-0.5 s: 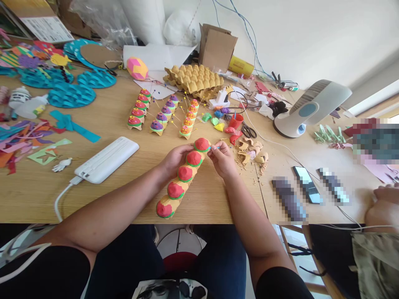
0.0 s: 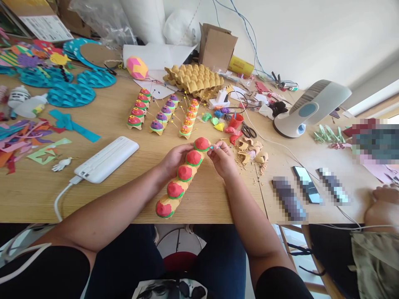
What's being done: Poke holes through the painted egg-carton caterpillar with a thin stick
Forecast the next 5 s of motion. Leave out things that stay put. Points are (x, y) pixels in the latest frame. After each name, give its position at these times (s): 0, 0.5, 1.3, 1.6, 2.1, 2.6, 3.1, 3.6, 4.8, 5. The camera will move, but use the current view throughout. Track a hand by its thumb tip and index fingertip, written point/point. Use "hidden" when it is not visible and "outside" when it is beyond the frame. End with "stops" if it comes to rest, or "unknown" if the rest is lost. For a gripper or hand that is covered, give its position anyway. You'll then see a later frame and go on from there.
red and green egg-carton caterpillar: (184, 174) (185, 174) (185, 172) (187, 172) (189, 173) (189, 172) (192, 174) (197, 173) (200, 176) (201, 175)
right hand: (213, 145)/(217, 148) (213, 144)/(217, 148) (212, 146)/(216, 149) (209, 147)/(213, 150) (208, 146)/(213, 150) (206, 148)/(209, 150) (206, 147)/(212, 151) (207, 147)/(212, 150) (214, 145)/(210, 148) (211, 147)/(211, 148)

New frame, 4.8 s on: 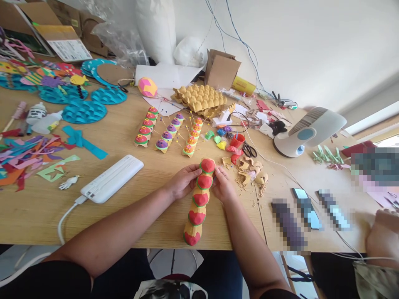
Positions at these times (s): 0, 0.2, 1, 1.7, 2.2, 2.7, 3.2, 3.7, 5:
right hand: (215, 169)/(211, 170) (213, 171)/(213, 170) (214, 171)/(213, 171) (214, 171)/(212, 171) (213, 172)/(212, 172) (210, 173)/(209, 173) (213, 171)/(212, 171) (213, 170)/(213, 171) (209, 175)/(208, 173)

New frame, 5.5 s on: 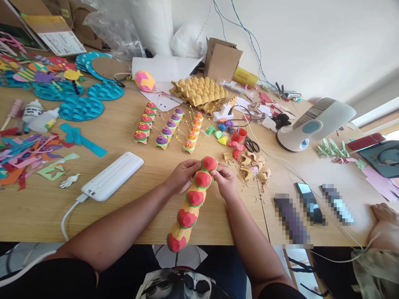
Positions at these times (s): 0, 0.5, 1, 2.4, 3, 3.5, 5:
red and green egg-carton caterpillar: (195, 199) (191, 199) (197, 200) (201, 202) (202, 201) (205, 199) (210, 201)
left hand: (203, 163)/(205, 166) (204, 163)/(206, 168) (202, 163)/(205, 167) (204, 166)/(206, 169) (204, 167)/(205, 169) (206, 170)/(209, 168) (208, 172)/(210, 173)
right hand: (210, 170)/(211, 175) (212, 172)/(213, 178) (216, 169)/(213, 169) (219, 168)/(218, 172) (219, 166)/(218, 170) (218, 163)/(217, 167) (218, 163)/(215, 167)

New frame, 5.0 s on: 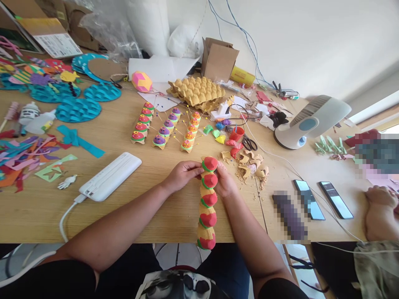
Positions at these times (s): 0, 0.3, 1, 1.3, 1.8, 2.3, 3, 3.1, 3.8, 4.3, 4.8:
red and green egg-carton caterpillar: (208, 199) (206, 199) (201, 192) (201, 190) (201, 189) (199, 190) (198, 190) stops
thin teal stick: hidden hidden (215, 164) (223, 161) (215, 163) (220, 165) stops
left hand: (205, 170)/(208, 171) (203, 167)/(207, 169) (199, 168)/(203, 164) (199, 166)/(203, 162) (199, 165)/(203, 160) (197, 165)/(202, 157) stops
right hand: (216, 161)/(213, 165) (214, 162)/(212, 166) (215, 164)/(216, 160) (220, 164)/(222, 152) (227, 158)/(220, 162) (220, 163)/(216, 166) (209, 164)/(209, 165) stops

